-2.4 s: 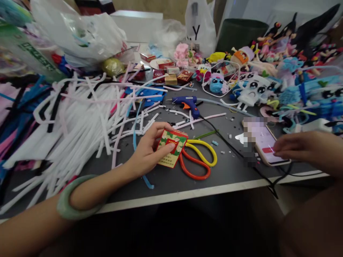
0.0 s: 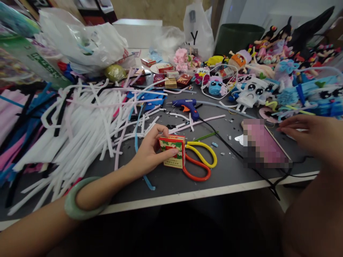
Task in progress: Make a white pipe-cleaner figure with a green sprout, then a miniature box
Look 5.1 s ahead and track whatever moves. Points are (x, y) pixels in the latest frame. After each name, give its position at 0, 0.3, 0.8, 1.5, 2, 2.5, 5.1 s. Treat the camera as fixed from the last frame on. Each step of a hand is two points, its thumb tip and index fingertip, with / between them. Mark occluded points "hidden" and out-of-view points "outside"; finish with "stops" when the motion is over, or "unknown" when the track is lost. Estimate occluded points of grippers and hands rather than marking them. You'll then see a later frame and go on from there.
red and green cigarette box: (173, 151) (178, 154) (179, 150) (181, 152) stops
left hand: (179, 151)/(166, 139) (177, 150)/(160, 140) (176, 149)/(176, 137) (174, 147)/(178, 140) stops
right hand: (284, 130)/(281, 129) (208, 154)/(207, 133) (189, 163)/(186, 154) (190, 161)/(188, 155) (190, 158)/(186, 148) (281, 128)/(277, 123) unknown

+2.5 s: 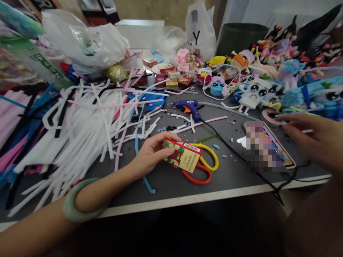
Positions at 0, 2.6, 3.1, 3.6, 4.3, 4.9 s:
red and green cigarette box: (182, 155) (183, 154) (184, 148) (184, 148) (182, 152) (184, 152)
left hand: (176, 149)/(179, 141) (178, 149)/(180, 142) (182, 167)/(180, 137) (182, 167)/(180, 138) (181, 171)/(181, 140) (178, 177)/(178, 127)

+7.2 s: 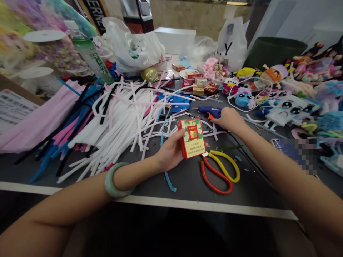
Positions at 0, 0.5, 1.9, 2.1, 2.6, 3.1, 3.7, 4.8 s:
red and green cigarette box: (192, 138) (190, 139) (197, 148) (195, 151) (191, 149) stops
blue hot glue gun: (213, 113) (239, 91) (273, 154) (265, 164) (255, 167) stops
left hand: (187, 127)/(200, 131) (184, 124)/(202, 139) (202, 143)/(201, 139) (199, 144)/(200, 142) (196, 144)/(198, 143) stops
right hand: (211, 121)/(219, 118) (238, 110)/(246, 113) (252, 162)/(250, 157) (247, 173)/(246, 173) (240, 178)/(238, 172) (240, 178)/(238, 172) (238, 175)/(238, 174) (239, 175)/(238, 171)

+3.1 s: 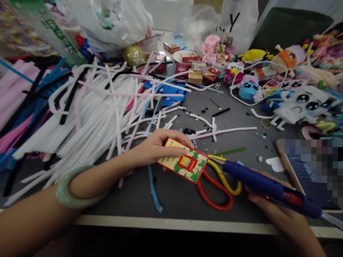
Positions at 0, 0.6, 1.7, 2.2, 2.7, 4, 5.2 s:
blue hot glue gun: (268, 188) (267, 189) (266, 191) (266, 191) (265, 192) (263, 193) (261, 195)
right hand: (243, 193)/(242, 186) (242, 190)/(241, 189) (243, 190)/(241, 186) (242, 189)/(241, 187) (241, 192)/(240, 187) (241, 193)/(240, 188) (240, 189)/(243, 193)

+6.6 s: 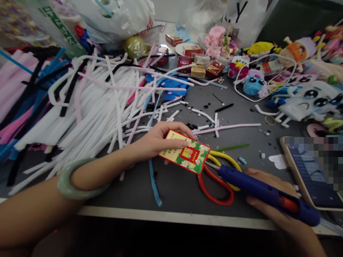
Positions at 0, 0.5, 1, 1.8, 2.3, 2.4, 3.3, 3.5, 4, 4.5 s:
right hand: (242, 189)/(243, 189) (241, 191)/(241, 189) (241, 189)/(244, 191) (243, 190)/(245, 191) (244, 193)/(245, 192) (245, 194)/(246, 192) (240, 193)/(245, 192) (240, 194)/(245, 194) (239, 194)/(243, 194) (239, 195)/(243, 196)

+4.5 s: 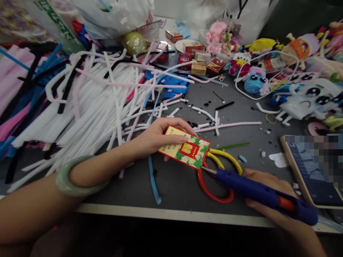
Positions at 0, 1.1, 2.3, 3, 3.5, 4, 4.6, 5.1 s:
red and green cigarette box: (184, 148) (184, 146) (193, 144) (194, 146) (194, 145) stops
blue hot glue gun: (263, 194) (260, 194) (282, 191) (284, 187) (283, 187) (281, 186) stops
left hand: (191, 140)/(192, 136) (191, 139)/(192, 135) (191, 149)/(195, 134) (191, 153)/(202, 140) (191, 152)/(200, 142) stops
right hand: (239, 193)/(243, 194) (240, 195)/(241, 193) (251, 189)/(251, 174) (255, 189)/(256, 174) unknown

